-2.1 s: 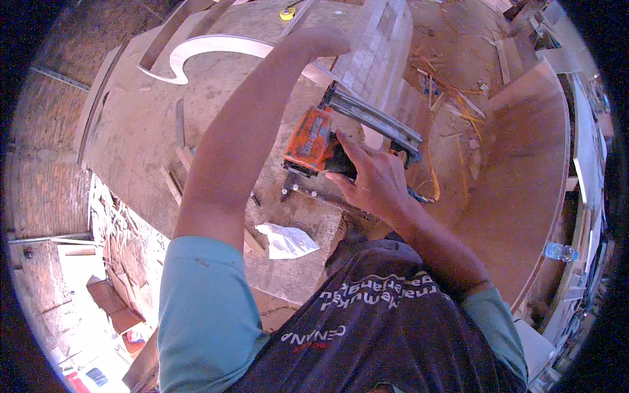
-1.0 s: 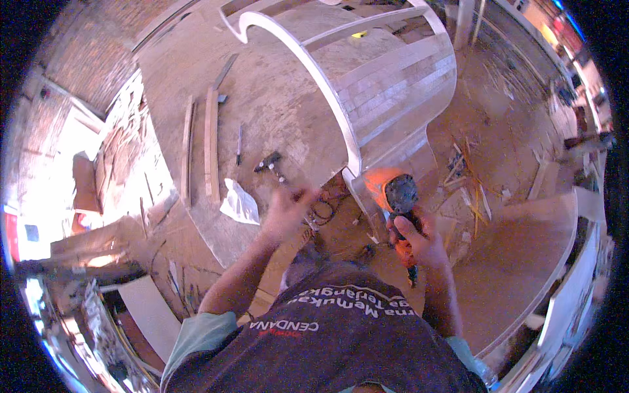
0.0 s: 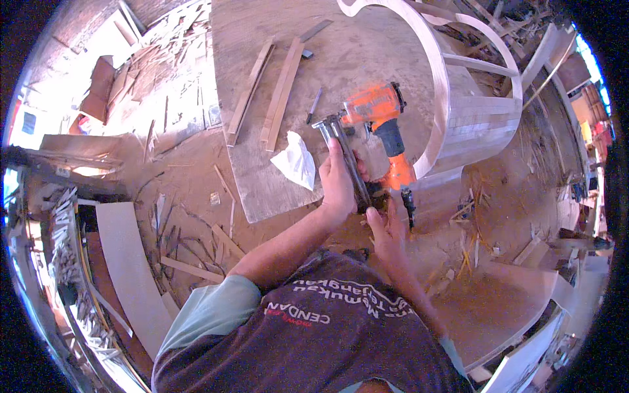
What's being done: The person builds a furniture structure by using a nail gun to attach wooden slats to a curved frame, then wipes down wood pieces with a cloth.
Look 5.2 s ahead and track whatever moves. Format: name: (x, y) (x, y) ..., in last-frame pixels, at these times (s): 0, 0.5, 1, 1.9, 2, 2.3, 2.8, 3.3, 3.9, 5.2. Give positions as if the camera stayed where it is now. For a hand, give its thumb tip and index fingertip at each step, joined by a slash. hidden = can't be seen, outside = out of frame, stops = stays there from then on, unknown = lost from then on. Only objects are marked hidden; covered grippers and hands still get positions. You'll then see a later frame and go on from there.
orange pneumatic nail gun: (378, 133) (365, 124) (364, 100) (527, 230) (527, 230) hidden hidden hidden hidden hidden
left hand: (329, 140)/(354, 155) (324, 130)/(343, 142) (311, 97)/(324, 104) (365, 236)/(363, 236) (371, 246)/(369, 246) (402, 250)/(400, 249) (496, 205)/(496, 203) (501, 200)/(499, 197) (540, 167)/(538, 165) (568, 184)/(567, 182)
right hand: (371, 215)/(379, 202) (353, 201)/(369, 192) (381, 250)/(395, 235) (452, 289)/(452, 290) (448, 295)/(448, 295) (438, 308)/(437, 308) (467, 303)/(463, 303) (523, 257)/(521, 259) (537, 242)/(536, 244) (564, 249)/(562, 249)

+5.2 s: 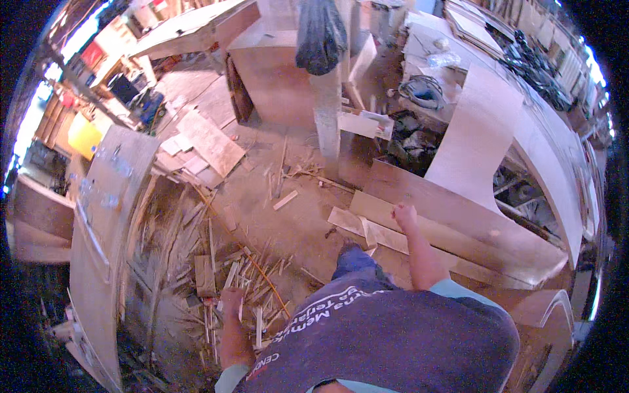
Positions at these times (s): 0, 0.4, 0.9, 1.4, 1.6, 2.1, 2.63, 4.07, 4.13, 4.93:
strip of metal nails: hidden hidden hidden (373, 133) (375, 131) (382, 122) (400, 166) (280, 349) (290, 358) outside
left hand: (249, 285)/(246, 288) (267, 281)/(265, 283) (278, 292)/(275, 294) (284, 285)/(280, 286) (286, 283)/(282, 284) (290, 281)/(285, 281) (307, 297)/(301, 292) (407, 295)/(410, 292) (417, 298)/(419, 297) (477, 301)/(474, 298)
right hand: (401, 203)/(403, 208) (393, 125)/(394, 125) (379, 134)/(381, 132) (381, 139)/(383, 137) (380, 135)/(381, 134) (383, 123)/(385, 123) (391, 169)/(393, 170) (283, 342)/(281, 339) (301, 350)/(298, 346) outside

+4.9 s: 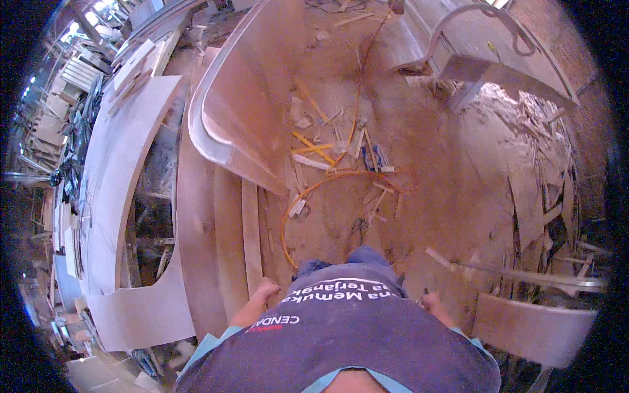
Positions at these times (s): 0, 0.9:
left hand: (278, 288)/(277, 288) (297, 104)/(295, 108)
right hand: (418, 292)/(421, 297) (404, 162)/(407, 172)

